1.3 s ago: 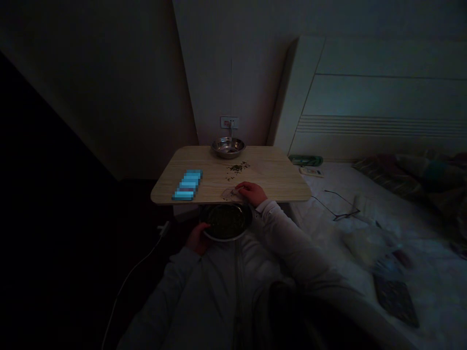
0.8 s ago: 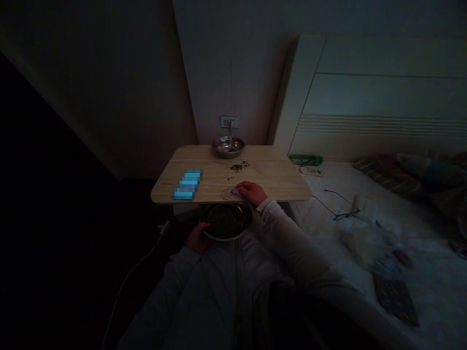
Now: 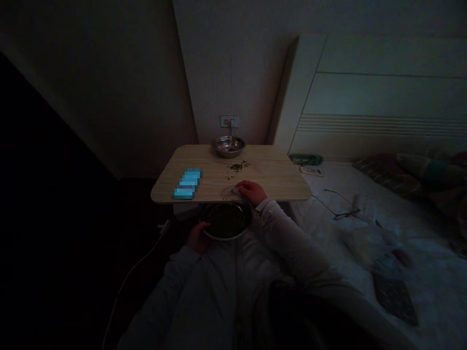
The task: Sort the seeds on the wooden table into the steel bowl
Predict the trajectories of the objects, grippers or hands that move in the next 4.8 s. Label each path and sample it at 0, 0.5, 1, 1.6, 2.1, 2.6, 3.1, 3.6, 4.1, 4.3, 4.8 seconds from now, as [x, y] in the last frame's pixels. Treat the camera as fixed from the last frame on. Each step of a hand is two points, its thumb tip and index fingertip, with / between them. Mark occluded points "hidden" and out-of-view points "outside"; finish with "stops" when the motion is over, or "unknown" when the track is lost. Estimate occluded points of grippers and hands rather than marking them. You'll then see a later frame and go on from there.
clear plastic scraper: [231, 192] [231, 192] [230, 192] [231, 190] [237, 181] [234, 186] [235, 186] [232, 191] [234, 187] [234, 187] [227, 189]
right hand: [238, 190]/[234, 189] [238, 191]/[233, 189] [238, 191]/[233, 190] [239, 188]/[233, 188] [244, 180]/[239, 179] [242, 185]/[237, 184] [243, 186]/[238, 184] [240, 188]/[236, 188] [243, 186]/[238, 185] [242, 186]/[238, 185] [234, 187]/[232, 187]

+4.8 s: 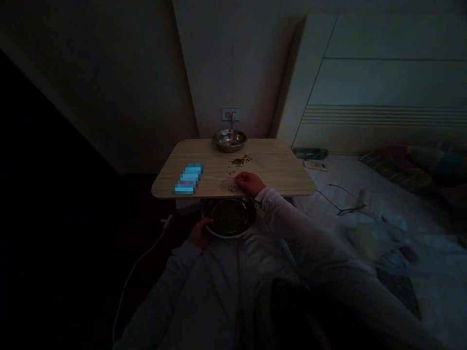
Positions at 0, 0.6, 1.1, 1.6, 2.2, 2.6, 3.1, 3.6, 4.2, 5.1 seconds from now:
clear plastic scraper: [228, 184] [244, 177] [242, 183] [241, 179] [229, 179] [229, 178] [229, 177] [225, 185] [228, 189] [248, 166]
right hand: [236, 183]/[234, 182] [251, 175]/[251, 176] [246, 180]/[248, 182] [246, 177]/[248, 178] [234, 177]/[234, 178] [234, 176]/[230, 175] [238, 178]/[229, 174] [234, 185]/[226, 182] [239, 190]/[232, 191] [251, 169]/[250, 164]

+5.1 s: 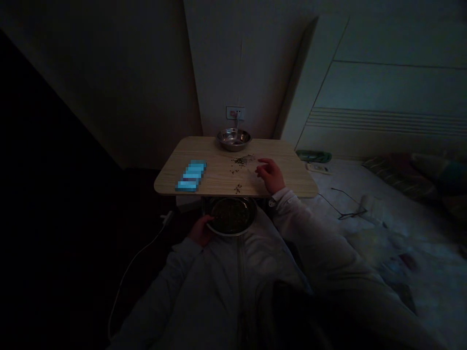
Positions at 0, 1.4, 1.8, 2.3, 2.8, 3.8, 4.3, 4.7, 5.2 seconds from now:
clear plastic scraper: [252, 165] [243, 186] stops
right hand: [255, 169]/[254, 163] [250, 185]/[245, 183] [250, 186]/[245, 184] [252, 183]/[247, 181] stops

